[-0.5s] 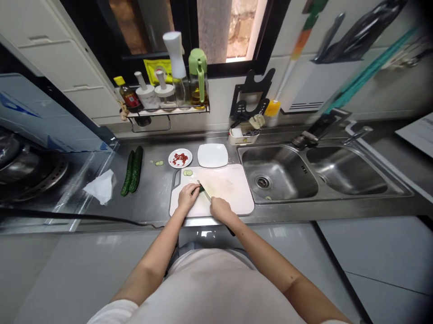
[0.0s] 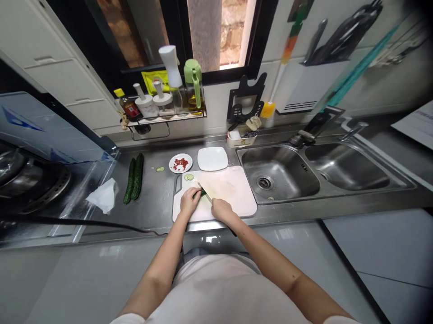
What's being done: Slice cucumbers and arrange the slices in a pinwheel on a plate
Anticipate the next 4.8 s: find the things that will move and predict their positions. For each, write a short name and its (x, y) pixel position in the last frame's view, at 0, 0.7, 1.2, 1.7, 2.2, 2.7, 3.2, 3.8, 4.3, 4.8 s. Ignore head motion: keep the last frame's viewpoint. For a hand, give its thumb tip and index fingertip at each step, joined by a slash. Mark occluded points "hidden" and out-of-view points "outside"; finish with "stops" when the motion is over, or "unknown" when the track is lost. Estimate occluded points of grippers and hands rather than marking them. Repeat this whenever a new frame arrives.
kitchen knife with black handle: (208, 196) (214, 202) (218, 197) (223, 198) (223, 198) (224, 196) (224, 195) (224, 194) (225, 194) (222, 191)
thin cucumber slice: hidden hidden (207, 190) (207, 191) (207, 191) (201, 183) (192, 177) stops
left hand: (200, 192)/(202, 190) (200, 192)/(202, 190) (198, 191)/(199, 187) (203, 188)/(203, 185) (208, 191)/(208, 189) (199, 182)/(199, 181) (191, 177)/(190, 172) (193, 177)/(191, 176) (190, 179)/(188, 175) (197, 190)/(196, 187)
right hand: (215, 207)/(213, 205) (221, 212)/(219, 212) (228, 205)/(227, 204) (232, 206)/(231, 196) (233, 205)/(231, 196) (237, 203)/(234, 194) (238, 203)/(236, 195) (237, 202)/(235, 195) (238, 202)/(236, 197) (234, 200)/(231, 197)

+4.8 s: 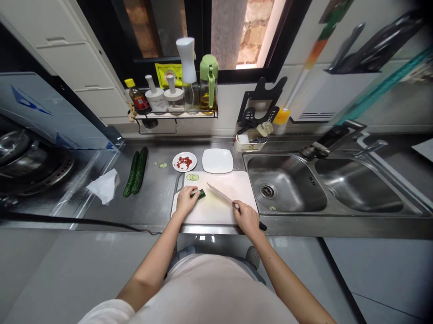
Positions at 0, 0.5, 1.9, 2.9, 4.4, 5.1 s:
kitchen knife with black handle: (224, 196) (220, 195) (211, 200) stops
left hand: (198, 192)/(198, 188) (203, 201)/(202, 193) (202, 199)/(205, 195) stops
right hand: (236, 207)/(233, 203) (226, 206)/(227, 208) (218, 211)/(217, 210) (218, 211)/(216, 211) stops

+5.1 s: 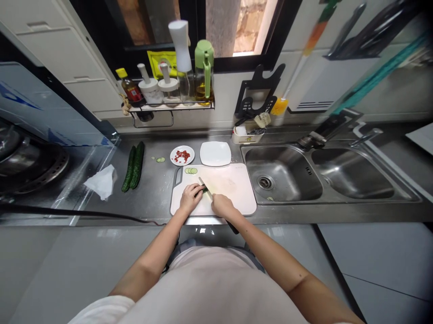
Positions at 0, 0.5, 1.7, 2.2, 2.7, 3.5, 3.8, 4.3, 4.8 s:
kitchen knife with black handle: (208, 191) (209, 194) (209, 195) (206, 190) (211, 196) (209, 194) (214, 200) (218, 200) (221, 197)
right hand: (215, 202)/(213, 200) (217, 205)/(215, 204) (217, 206)/(215, 205) (213, 201)/(211, 200) (219, 209)/(217, 208) (216, 205)/(214, 203) (222, 212)/(220, 210) (229, 212)/(227, 212) (234, 206)/(233, 200)

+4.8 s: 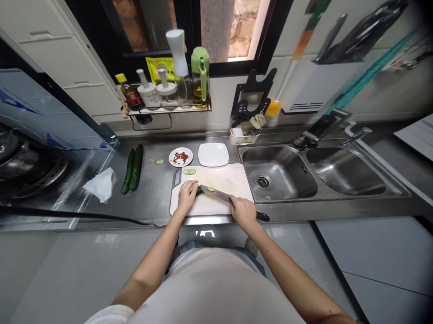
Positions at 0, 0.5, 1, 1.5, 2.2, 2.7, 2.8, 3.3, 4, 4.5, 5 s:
kitchen knife with black handle: (219, 196) (223, 198) (222, 198) (224, 196) (223, 196) (223, 195) (222, 195) (216, 189) (208, 187) (206, 187) (209, 192)
thin cucumber slice: (211, 189) (212, 191) (198, 177) (196, 171) stops
left hand: (197, 184)/(199, 182) (211, 192)/(211, 190) (198, 177)/(197, 177) (193, 172)/(194, 168) (195, 173)/(194, 170) (192, 175)/(191, 172) (191, 177)/(191, 174) (195, 186)/(195, 185) (201, 191)/(202, 187) stops
right hand: (232, 204)/(231, 199) (236, 206)/(234, 195) (237, 206)/(235, 196) (238, 205)/(236, 197) (237, 204)/(235, 196) (237, 204)/(235, 197) (237, 204)/(234, 197) (227, 198)/(226, 197) (214, 196)/(215, 196) (213, 197)/(213, 198) (216, 202)/(216, 202)

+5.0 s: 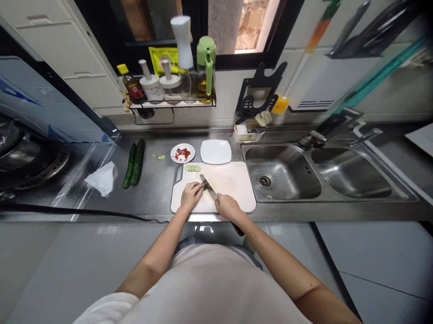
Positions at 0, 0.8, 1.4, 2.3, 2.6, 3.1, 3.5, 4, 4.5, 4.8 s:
right hand: (217, 200)/(217, 200) (215, 196)/(213, 196) (219, 202)/(217, 203) (217, 200)/(215, 200) (212, 194)/(210, 192) (215, 198)/(213, 198) (214, 198)/(213, 198) (212, 196)/(211, 195) (215, 201)/(214, 200) (215, 199)/(213, 199)

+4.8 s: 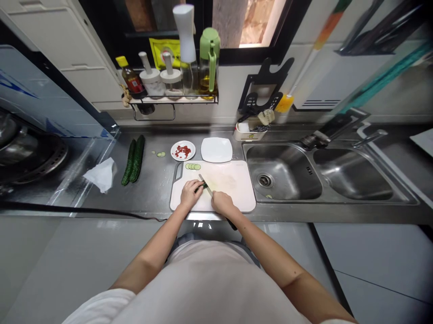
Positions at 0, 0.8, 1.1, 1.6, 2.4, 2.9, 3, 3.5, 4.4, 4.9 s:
kitchen knife with black handle: (208, 188) (206, 185) (209, 190) (206, 186) (212, 196) (217, 195) (220, 194) (221, 190) (223, 193) (227, 191)
thin cucumber slice: hidden hidden hidden hidden hidden hidden hidden (213, 184) (213, 183) (200, 171)
left hand: (202, 187)/(204, 183) (202, 187)/(204, 184) (202, 187)/(205, 184) (202, 187)/(204, 184) (202, 187)/(204, 184) (202, 187)/(204, 183) (202, 188)/(203, 182) (194, 179)/(196, 176) (210, 182)/(211, 181) (197, 172)/(197, 169)
right hand: (215, 198)/(213, 198) (212, 196)/(211, 195) (217, 201)/(215, 201) (214, 196)/(212, 195) (220, 205)/(218, 205) (226, 205)/(225, 206) (228, 204)/(228, 204) (234, 199)/(233, 190) (237, 200)/(235, 189) (243, 201)/(241, 191)

